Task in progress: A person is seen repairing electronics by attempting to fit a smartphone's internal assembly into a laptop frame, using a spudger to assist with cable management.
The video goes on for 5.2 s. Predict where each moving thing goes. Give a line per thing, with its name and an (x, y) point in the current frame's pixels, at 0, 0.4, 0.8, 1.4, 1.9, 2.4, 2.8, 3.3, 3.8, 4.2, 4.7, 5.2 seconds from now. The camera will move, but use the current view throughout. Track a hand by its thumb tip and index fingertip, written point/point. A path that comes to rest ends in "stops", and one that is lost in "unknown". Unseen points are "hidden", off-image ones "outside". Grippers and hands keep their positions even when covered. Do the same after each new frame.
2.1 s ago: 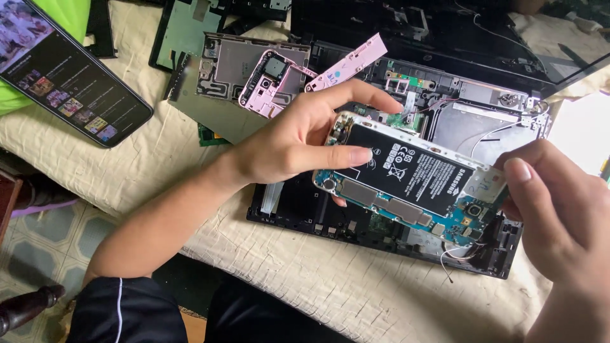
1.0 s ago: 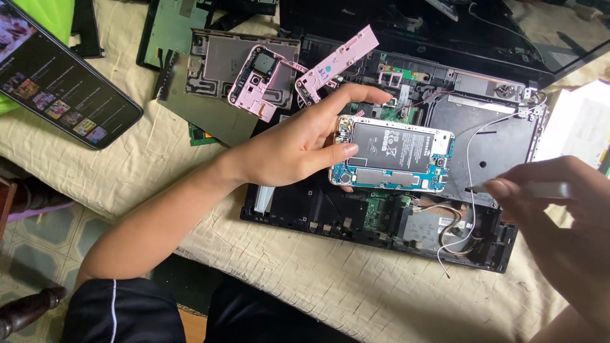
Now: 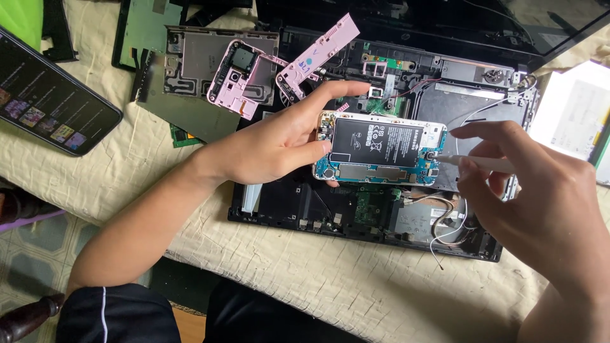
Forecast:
pink L-shaped phone frame piece: (313, 59) (313, 59) (313, 59) (313, 59) (313, 59) (313, 59) (313, 59) (313, 59) (313, 59) (313, 59) (313, 68) (297, 60)
left hand: (330, 146)/(366, 91) (348, 158)/(363, 86) (342, 176)/(366, 88) (341, 175)/(365, 90) (340, 176)/(366, 90) (341, 178)/(366, 88) (341, 179)/(367, 88) (336, 182)/(367, 91) (336, 181)/(366, 87) (335, 181)/(360, 82) (331, 199)/(342, 131) (335, 178)/(344, 116)
right hand: (468, 168)/(463, 146) (466, 164)/(456, 146) (469, 156)/(460, 139) (465, 156)/(455, 138) (463, 141)/(466, 152) (448, 166)/(442, 119) (438, 168)/(455, 127) (442, 165)/(456, 130) (451, 161)/(450, 146) (453, 161)/(450, 149) (454, 145)/(463, 148) (451, 161)/(451, 144)

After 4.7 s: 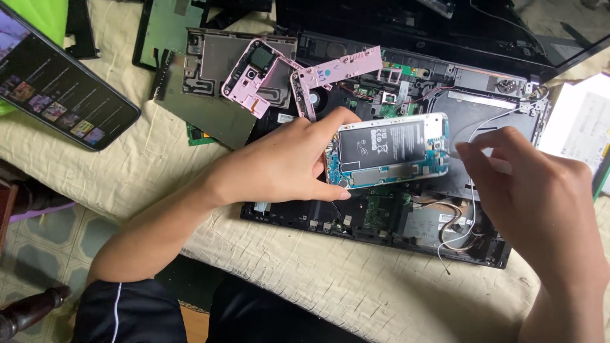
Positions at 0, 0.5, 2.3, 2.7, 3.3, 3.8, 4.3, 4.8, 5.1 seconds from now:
slim white screwdriver: (494, 164) (487, 167) (495, 169) (497, 170) (500, 171) (495, 174) (593, 139) (581, 99) outside
pink L-shaped phone frame piece: (332, 72) (316, 64) (311, 65) stops
blue smartphone motherboard: (396, 172) (402, 175) (437, 179) stops
left hand: (345, 200)/(357, 135) (349, 180)/(359, 119) unknown
right hand: (467, 152)/(476, 155) (465, 167)/(464, 150) (476, 169)/(488, 166) (479, 168)/(488, 168) (476, 179)/(474, 145) (477, 179)/(478, 150) (557, 132)/(577, 114) (560, 92)/(574, 76) (606, 86)/outside

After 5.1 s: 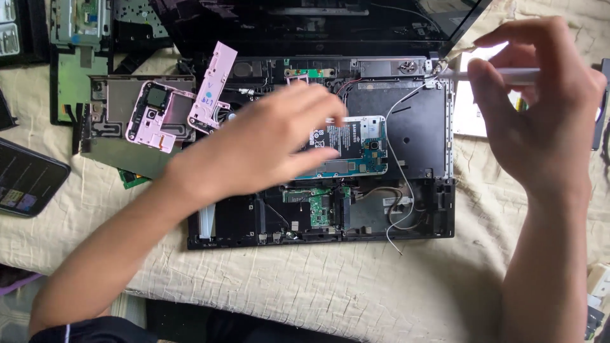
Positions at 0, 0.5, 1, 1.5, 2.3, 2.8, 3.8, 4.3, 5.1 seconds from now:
slim white screwdriver: (498, 75) (394, 112) (292, 148) hidden hidden hidden hidden hidden hidden
pink L-shaped phone frame piece: (213, 84) (199, 89) (169, 121) stops
left hand: (335, 159)/(339, 129) (268, 140)/(271, 126) (270, 185)/(268, 125) (274, 182)/(274, 120) stops
right hand: (472, 55)/(491, 45) (267, 149)/(271, 141) (270, 147)/(266, 136) (280, 161)/(280, 153) (281, 169)/(258, 157) (285, 174)/(272, 159) (287, 169)/(270, 148) (296, 172)/(277, 160) (300, 170)/(278, 158)

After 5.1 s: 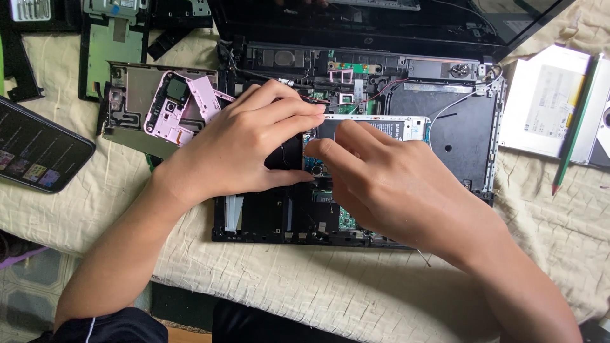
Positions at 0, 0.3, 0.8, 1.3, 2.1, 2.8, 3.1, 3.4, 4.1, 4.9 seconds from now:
opened smartphone chassis with black battery: (369, 140) (369, 140) (369, 140) (369, 140) (369, 140) (360, 150) (360, 148) (360, 149) (353, 149) (363, 149)
slim white screwdriver: hidden hidden hidden (527, 55) (523, 53) (483, 78) (490, 73) (485, 97) (450, 147) (442, 145)
blue smartphone motherboard: hidden hidden (373, 167) (373, 167) (373, 167) (366, 170) (365, 169) (366, 168) (359, 170) (379, 168)
left hand: (311, 175)/(320, 115) (313, 177)/(321, 114) (316, 181)/(321, 113) (314, 171)/(331, 118) (313, 165)/(328, 120) (309, 166)/(318, 133) (308, 167)/(319, 144) (309, 179)/(320, 131) (319, 182)/(320, 113) (367, 188)/(341, 123)
right hand: (343, 168)/(323, 153) (329, 163)/(329, 159) (345, 163)/(337, 146) (512, 38)/(503, 18) (507, 41)/(499, 24) (464, 63)/(463, 51) (470, 60)/(471, 44) (462, 88)/(464, 72) (434, 148)/(427, 143) (419, 187)/(417, 125)

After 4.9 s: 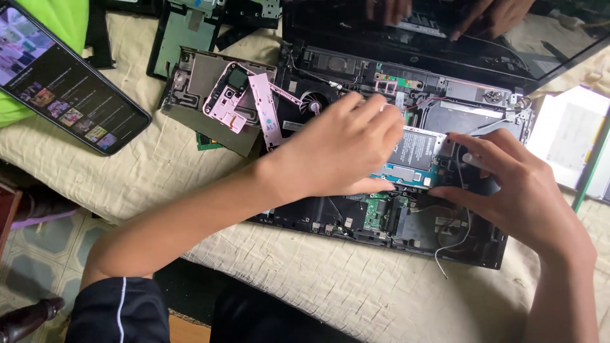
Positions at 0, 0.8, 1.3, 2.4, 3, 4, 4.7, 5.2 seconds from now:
opened smartphone chassis with black battery: (398, 152) (398, 154) (396, 155) (392, 156) (387, 157) (393, 156) stops
slim white screwdriver: (470, 159) (471, 158) (470, 160) hidden (489, 200) (531, 190) (535, 189) (521, 193)
blue smartphone motherboard: (405, 175) (407, 178) (410, 179) (413, 160) (430, 173) (443, 163) (427, 160) (422, 158)
left hand: (395, 190)/(382, 126) (373, 184)/(393, 145) (378, 181)/(389, 149) (388, 173)/(374, 157) (385, 154)/(381, 162) (359, 133)/(350, 158) (351, 162)/(351, 152) (351, 143)/(353, 140)
right hand: (443, 196)/(448, 138) (438, 200)/(445, 137) (441, 201)/(444, 138) (462, 159)/(455, 147) (478, 180)/(475, 162) (503, 180)/(500, 155) (504, 180)/(503, 157) (481, 186)/(484, 171)

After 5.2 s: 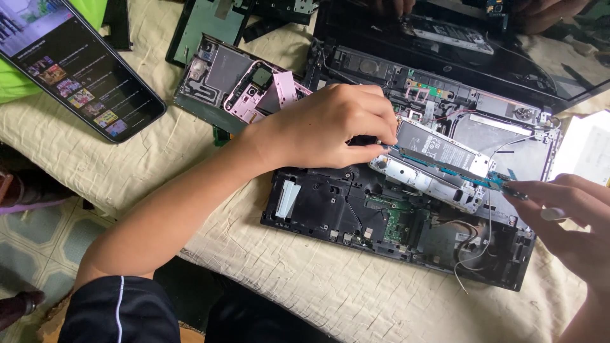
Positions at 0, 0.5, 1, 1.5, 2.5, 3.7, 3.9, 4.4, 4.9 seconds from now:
opened smartphone chassis with black battery: (432, 164) (431, 160) (432, 159) (432, 157) (433, 155) (429, 151) stops
slim white screwdriver: (555, 214) (534, 213) (535, 216) (534, 215) (518, 227) (519, 224) (510, 217) (507, 220) (512, 218)
blue smartphone motherboard: (453, 171) (444, 171) (446, 174) (447, 175) (450, 176) (441, 184) (449, 180) (450, 177) (451, 175)
left hand: (386, 150)/(389, 147) (386, 133)/(383, 135) (388, 144)/(385, 139) (391, 118)/(378, 139) (390, 122)/(397, 139) (408, 138)/(391, 162) (404, 134)/(394, 159) stops
right hand: (510, 204)/(515, 189) (497, 209)/(499, 193) (500, 211)/(499, 193) (498, 210)/(500, 196) (497, 210)/(503, 207) (473, 212)/(480, 185) (492, 209)/(490, 187) (497, 203)/(494, 181) (500, 196)/(504, 177)

